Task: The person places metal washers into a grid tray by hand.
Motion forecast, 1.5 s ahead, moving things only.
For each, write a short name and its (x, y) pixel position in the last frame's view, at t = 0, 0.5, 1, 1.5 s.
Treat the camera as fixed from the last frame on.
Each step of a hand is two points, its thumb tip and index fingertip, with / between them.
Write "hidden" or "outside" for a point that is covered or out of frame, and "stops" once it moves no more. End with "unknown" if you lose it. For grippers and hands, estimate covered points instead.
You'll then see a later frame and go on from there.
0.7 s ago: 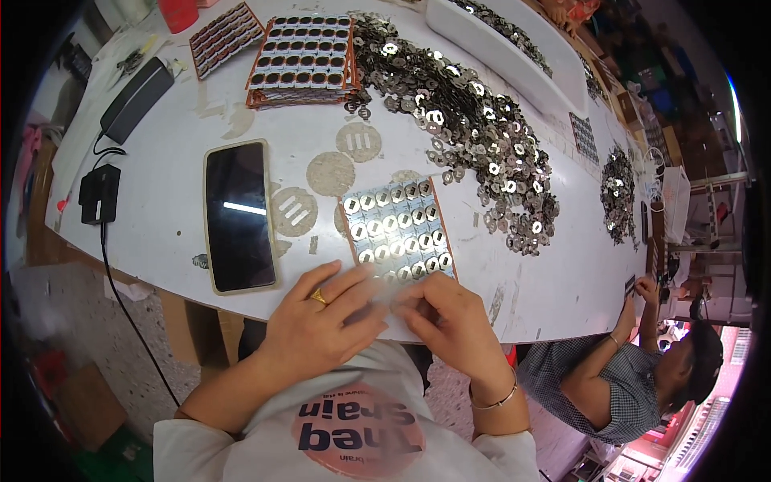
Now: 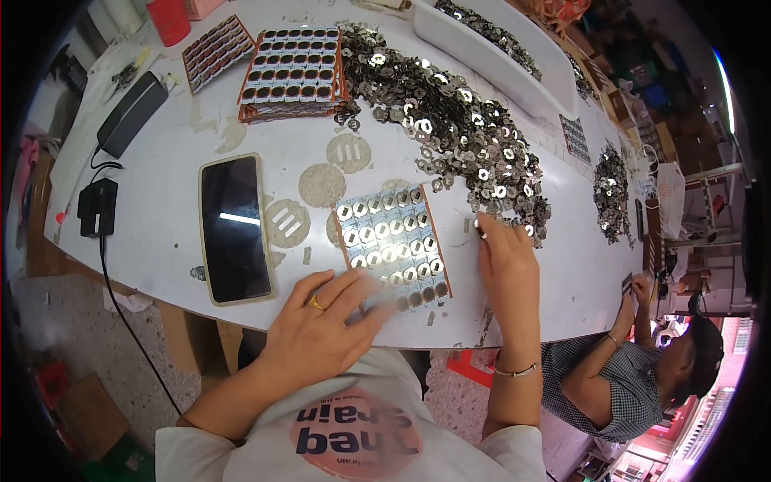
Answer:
small bunch of metal washers: (481, 225) (463, 269) (405, 304) hidden
left hand: (366, 331)/(385, 309) (364, 331)/(385, 307) (382, 315)/(383, 296) (377, 314)/(384, 300)
right hand: (486, 242)/(480, 221) (466, 272)/(462, 261) (412, 306)/(410, 299) (413, 315)/(411, 310)

